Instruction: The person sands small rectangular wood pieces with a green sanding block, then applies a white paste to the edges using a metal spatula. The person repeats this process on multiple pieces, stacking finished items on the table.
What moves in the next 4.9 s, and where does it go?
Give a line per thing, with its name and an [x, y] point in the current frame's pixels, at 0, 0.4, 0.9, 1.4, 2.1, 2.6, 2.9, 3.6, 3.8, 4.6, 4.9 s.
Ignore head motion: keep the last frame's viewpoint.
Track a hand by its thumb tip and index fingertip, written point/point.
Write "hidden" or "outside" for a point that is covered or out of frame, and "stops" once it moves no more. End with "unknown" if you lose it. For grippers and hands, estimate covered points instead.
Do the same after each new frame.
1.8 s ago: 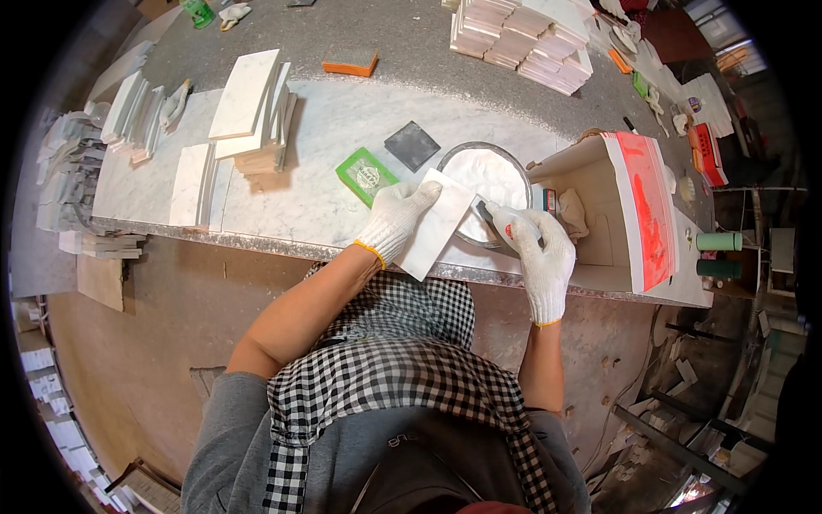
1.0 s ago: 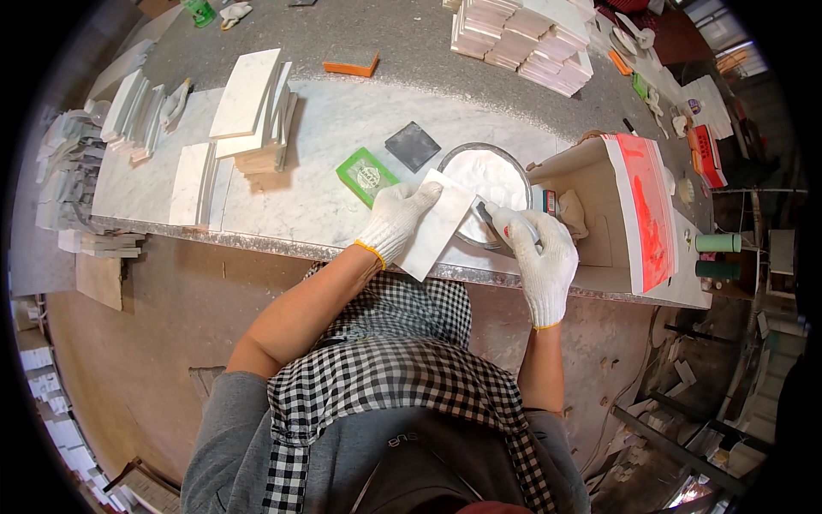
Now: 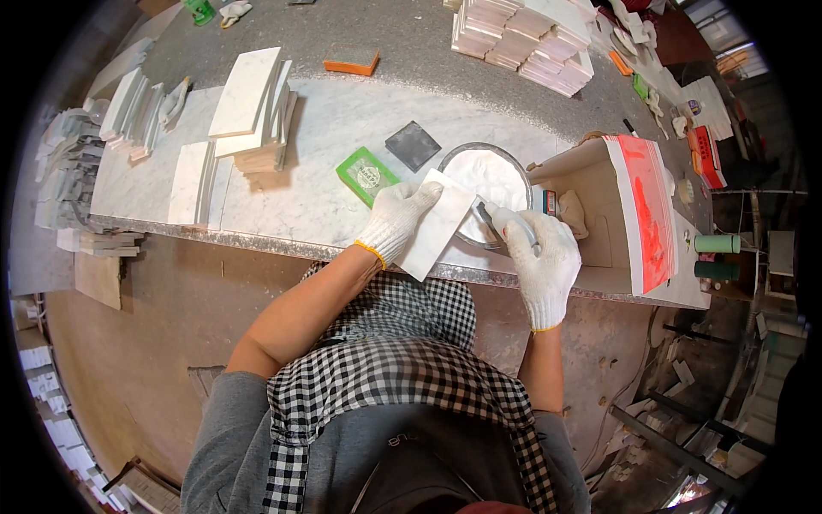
small glue bottle with red logo: [506, 224] [506, 223] [506, 223] [507, 223] [513, 216] [497, 167] stops
right hand: [512, 227]/[521, 218] [514, 226]/[520, 218] [515, 226]/[522, 218] [515, 224]/[522, 218] [522, 217]/[526, 212] [504, 173]/[510, 169] [514, 200]/[527, 186] [506, 236]/[502, 228] stops

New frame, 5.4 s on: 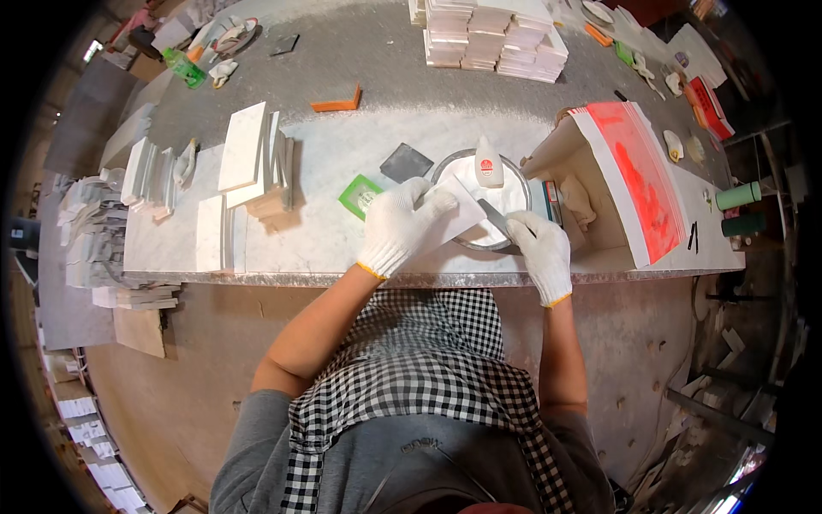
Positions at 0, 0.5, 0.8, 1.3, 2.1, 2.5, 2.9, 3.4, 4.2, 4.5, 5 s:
small glue bottle with red logo: [488, 164] [488, 164] [488, 164] [488, 164] [488, 164] [488, 164] [487, 168] [508, 205] stops
flat metal spatula blade: [497, 220] [503, 198] [495, 197] [494, 195] [502, 221] hidden hidden hidden hidden hidden hidden
left hand: [450, 199]/[434, 199] [462, 202]/[442, 200] [460, 206]/[446, 208] [467, 205]/[444, 207] [463, 209]/[448, 206] [463, 209]/[446, 212] stops
right hand: [514, 224]/[513, 218] [526, 213]/[521, 203] [520, 212]/[516, 202] [521, 214]/[519, 202] [525, 221]/[533, 212] [488, 179]/[505, 167] [485, 176]/[497, 166] [514, 205]/[513, 198] [516, 207]/[517, 201] stops

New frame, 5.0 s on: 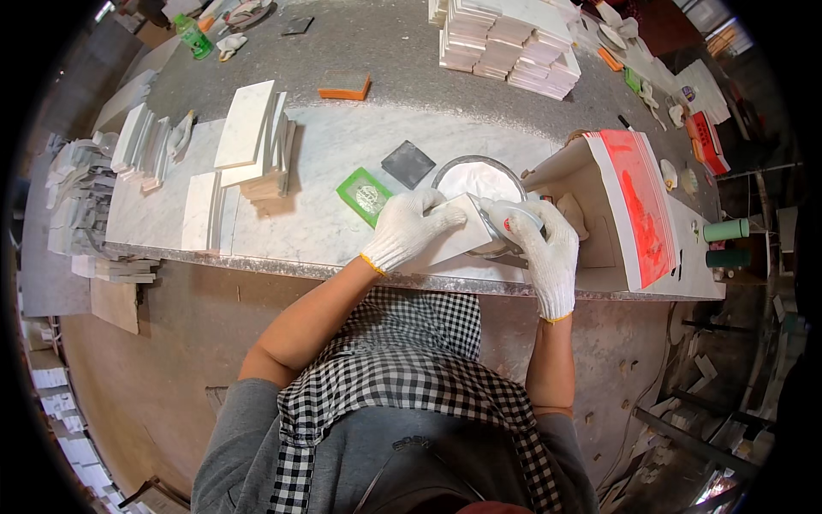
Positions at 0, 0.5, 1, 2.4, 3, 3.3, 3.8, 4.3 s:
small glue bottle with red logo: [509, 218] [508, 218] [507, 218] [507, 217] [507, 217] [507, 217] [505, 189] [493, 177]
right hand: [516, 218]/[516, 215] [516, 218]/[517, 214] [514, 217]/[518, 212] [513, 215]/[518, 211] [513, 217]/[519, 211] [515, 216]/[519, 212] [509, 194]/[514, 184] [509, 208]/[527, 199]

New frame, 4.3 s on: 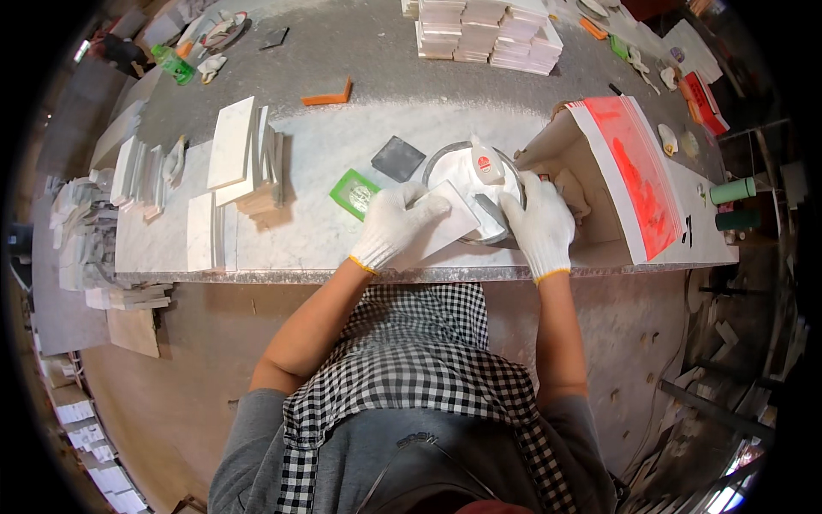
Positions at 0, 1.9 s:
right hand: [506, 191]/[524, 180] [521, 215]/[523, 207]

